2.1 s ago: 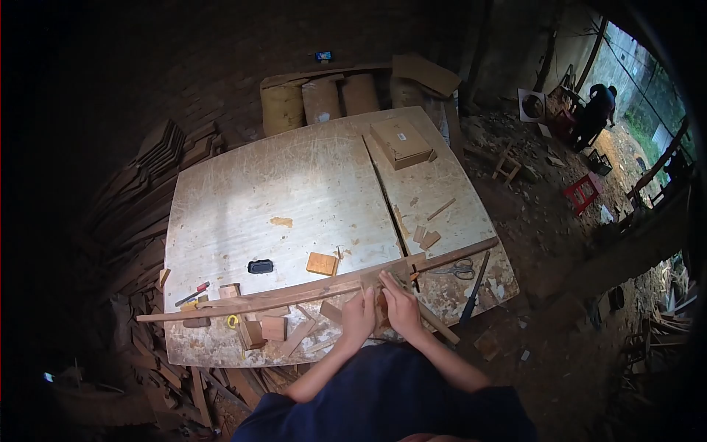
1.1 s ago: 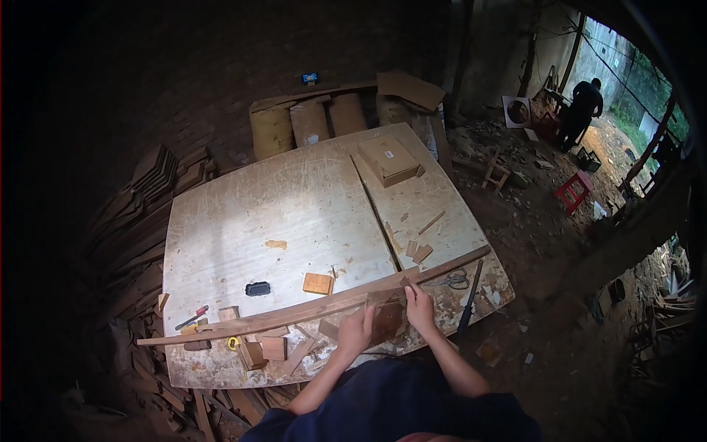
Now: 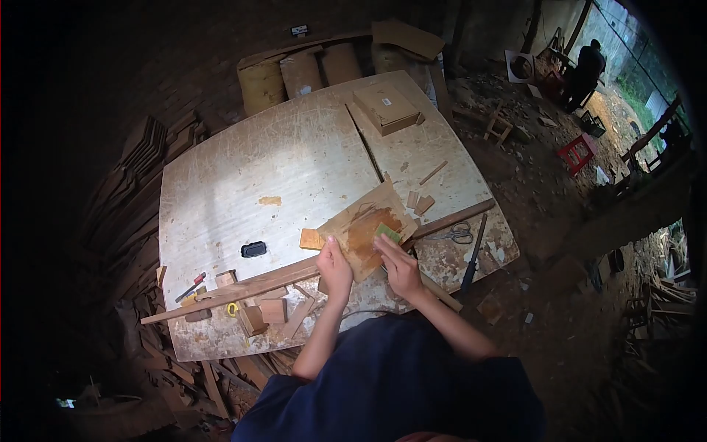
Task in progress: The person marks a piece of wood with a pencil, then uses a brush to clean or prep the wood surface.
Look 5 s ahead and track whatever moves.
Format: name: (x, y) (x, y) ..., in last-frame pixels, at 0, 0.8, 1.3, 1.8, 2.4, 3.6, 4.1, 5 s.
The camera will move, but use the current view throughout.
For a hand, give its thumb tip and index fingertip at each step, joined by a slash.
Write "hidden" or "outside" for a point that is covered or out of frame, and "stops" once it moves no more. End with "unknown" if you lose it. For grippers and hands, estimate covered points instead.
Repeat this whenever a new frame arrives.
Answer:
rectangular wooden panel with a brown stain: (368, 230) (380, 252) (380, 257) (376, 247) (383, 246) (373, 248) (366, 239) (382, 249)
green and maroon sandpaper piece: (388, 235) (383, 224) (385, 235) (380, 257) (394, 230) (370, 254) (385, 249) (378, 244)
left hand: (331, 236)/(342, 250) (356, 244)/(359, 261) (346, 250)/(356, 267) (340, 244)/(351, 255) (356, 241)/(361, 256) (347, 243)/(352, 257) (335, 235)/(343, 251) (356, 243)/(360, 258)
right hand: (384, 255)/(378, 240) (386, 244)/(381, 227) (390, 250)/(385, 234) (389, 269)/(382, 253) (394, 252)/(390, 235) (377, 274)/(370, 261) (390, 265)/(386, 249) (390, 258)/(383, 244)

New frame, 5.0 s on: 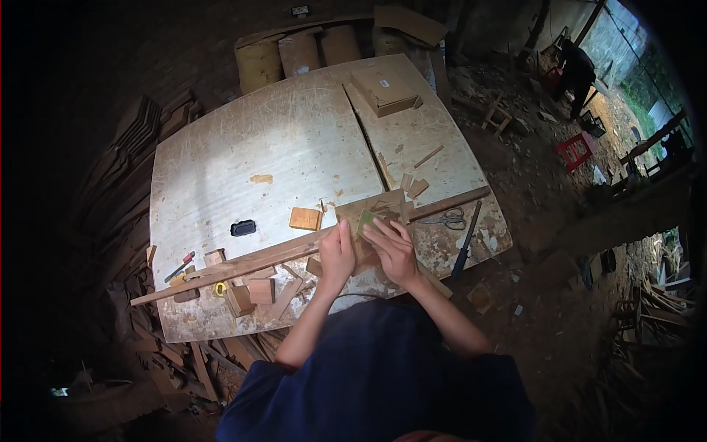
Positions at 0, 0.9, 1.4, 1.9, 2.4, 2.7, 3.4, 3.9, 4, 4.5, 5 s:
rectangular wooden panel with a brown stain: (372, 229) (382, 242) (385, 244) (383, 254) (386, 249) (371, 244) (356, 239) (362, 248) (360, 248) (359, 247) (347, 236)
green and maroon sandpaper piece: (368, 223) hidden hidden hidden hidden (390, 225) (360, 235) (371, 224) (354, 242) (362, 224) (365, 232)
left hand: (346, 222)/(350, 237) (339, 228)/(341, 226) (376, 281)/(366, 222) (384, 295)/(378, 226) (391, 290)/(378, 223) (377, 259)/(371, 215) (327, 224)/(376, 217) (333, 225)/(374, 221) (329, 223)/(364, 221) (331, 219)/(374, 221) (312, 214)/(355, 207)
right hand: (380, 239)/(373, 224) (421, 233)/(415, 227) (412, 231)/(407, 225) (400, 238)/(395, 229) (413, 222)/(398, 220) (392, 232)/(387, 222) (360, 262)/(355, 231) (373, 242)/(361, 220) (368, 254)/(347, 235) (378, 244)/(353, 224) (374, 248)/(358, 231)

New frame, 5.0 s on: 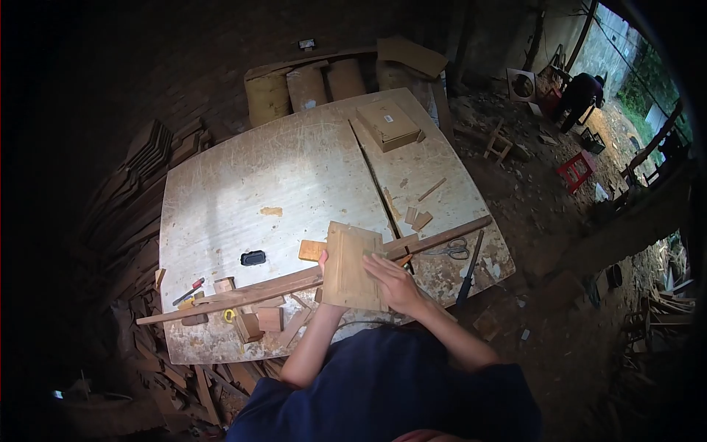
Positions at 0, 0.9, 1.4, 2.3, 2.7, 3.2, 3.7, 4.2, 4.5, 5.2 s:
rectangular wooden panel with a brown stain: (355, 267) (325, 259) (324, 257) (368, 265) (375, 277) (378, 280) (372, 280) (374, 277) (372, 270) (351, 258)
green and maroon sandpaper piece: (372, 263) (353, 273) (359, 272) (373, 235) (386, 230) (388, 234) (385, 234) (390, 238) (383, 249) (367, 257)
left hand: (322, 247)/(363, 240) (302, 258)/(329, 243) (301, 254)/(329, 242) (347, 252)/(375, 247) (363, 258)/(387, 260) (366, 260)/(388, 266) (363, 259)/(387, 268) (362, 259)/(381, 264) (357, 255)/(378, 256) (337, 253)/(363, 244)
right hand: (381, 278)/(365, 262) (365, 286)/(355, 271) (363, 280)/(355, 267) (374, 258)/(369, 235) (385, 252)/(384, 229) (388, 257)/(386, 235) (385, 262)/(382, 241) (392, 256)/(387, 239) (383, 269)/(381, 249) (370, 271)/(362, 255)

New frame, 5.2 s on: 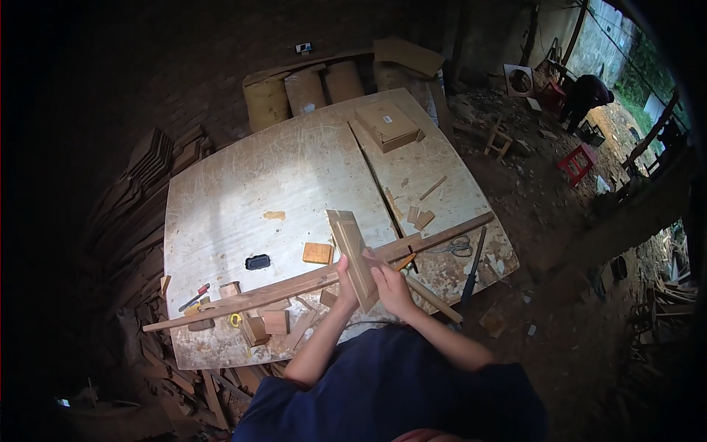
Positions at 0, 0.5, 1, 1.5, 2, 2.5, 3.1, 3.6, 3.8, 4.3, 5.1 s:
rectangular wooden panel with a brown stain: (353, 259) (336, 242) (335, 240) (333, 246) (344, 249) (374, 265) (376, 272) (371, 264) (378, 268) (365, 261) (358, 263)
green and maroon sandpaper piece: (370, 256) (359, 250) (363, 267) (369, 272) (372, 267) (382, 225) (367, 246) (383, 251) (395, 245) (382, 265) (376, 277)
left hand: (340, 254)/(365, 244) (321, 238)/(346, 226) (325, 238)/(346, 231) (321, 243)/(340, 235) (329, 245)/(352, 239) (356, 248)/(381, 245) (352, 250)/(382, 246) (346, 249)/(377, 242) (356, 251)/(386, 253) (348, 251)/(378, 250) (343, 255)/(370, 254)
right hand: (373, 270)/(365, 254) (369, 266)/(363, 252) (370, 270)/(365, 269) (372, 277)/(369, 280) (375, 272)/(371, 271) (381, 252)/(377, 233) (377, 272)/(367, 252) (389, 274)/(384, 256) (395, 270)/(393, 252) (385, 278)/(382, 262) (377, 282)/(374, 278)

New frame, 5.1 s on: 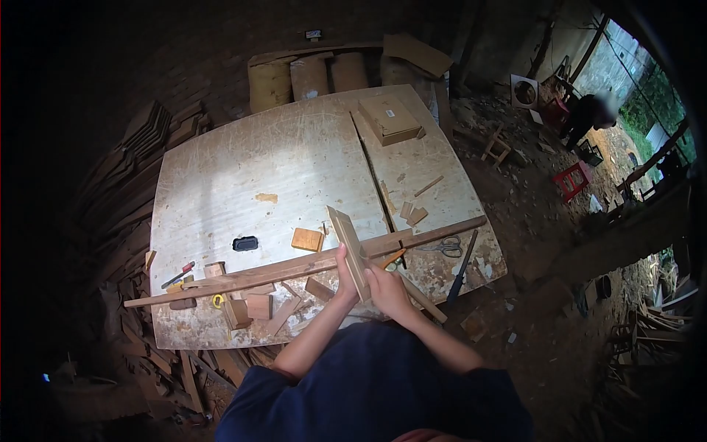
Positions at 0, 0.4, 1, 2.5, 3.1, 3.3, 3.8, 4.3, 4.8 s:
rectangular wooden panel with a brown stain: (349, 252) (333, 247) (370, 256) (353, 261) (352, 261) (343, 251) (329, 244) (322, 258) (323, 278)
green and maroon sandpaper piece: (368, 267) (358, 259) (378, 239) (354, 244) (371, 245) (350, 247) (350, 254) (368, 271) (353, 239)
left hand: (336, 243)/(362, 245) (317, 240)/(341, 232) (356, 241)/(380, 242) (336, 237)/(366, 246) (329, 243)/(361, 248) (325, 239)/(356, 238) (310, 237)/(342, 231) (312, 252)/(325, 253) (339, 283)/(303, 261)
right hand: (368, 273)/(365, 268) (365, 278)/(362, 267) (379, 249)/(375, 238) (364, 264)/(359, 246) (373, 254)/(370, 242) (357, 268)/(354, 251) (361, 275)/(355, 261) (373, 276)/(372, 276) (383, 268)/(383, 265)

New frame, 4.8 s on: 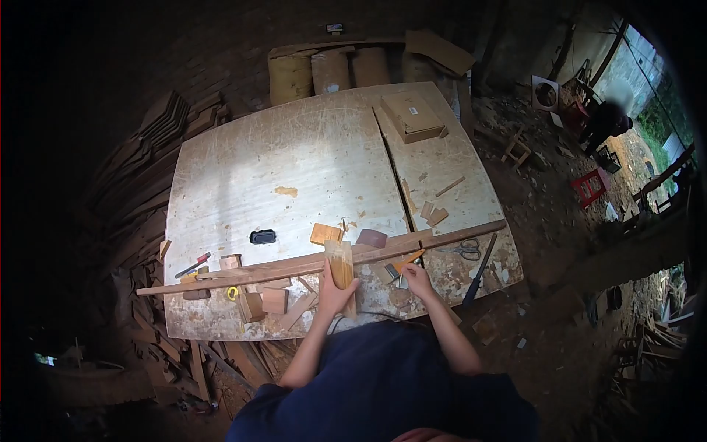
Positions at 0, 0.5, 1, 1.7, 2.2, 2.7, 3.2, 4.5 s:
rectangular wooden panel with a brown stain: (341, 276) (366, 265) (364, 266) (360, 274) (358, 275) (356, 279) (350, 284) (374, 268)
orange-handled paintbrush: (402, 265) (402, 265) (402, 265) (402, 265) (402, 265) (401, 269) (421, 271) (407, 279)
left hand: (358, 282)/(322, 258) (373, 289)/(366, 244) (374, 290)/(366, 250) (332, 277)/(330, 281) (335, 285)/(328, 287) (328, 276)/(329, 282) (324, 273)/(329, 278) (342, 262)/(349, 269)
right hand: (402, 268)/(401, 265) (428, 294)/(439, 280) (417, 304)/(431, 281) (420, 299)/(431, 281) (414, 248)/(434, 235) (402, 253)/(404, 246) (401, 261)/(401, 259) (371, 288)/(370, 285)

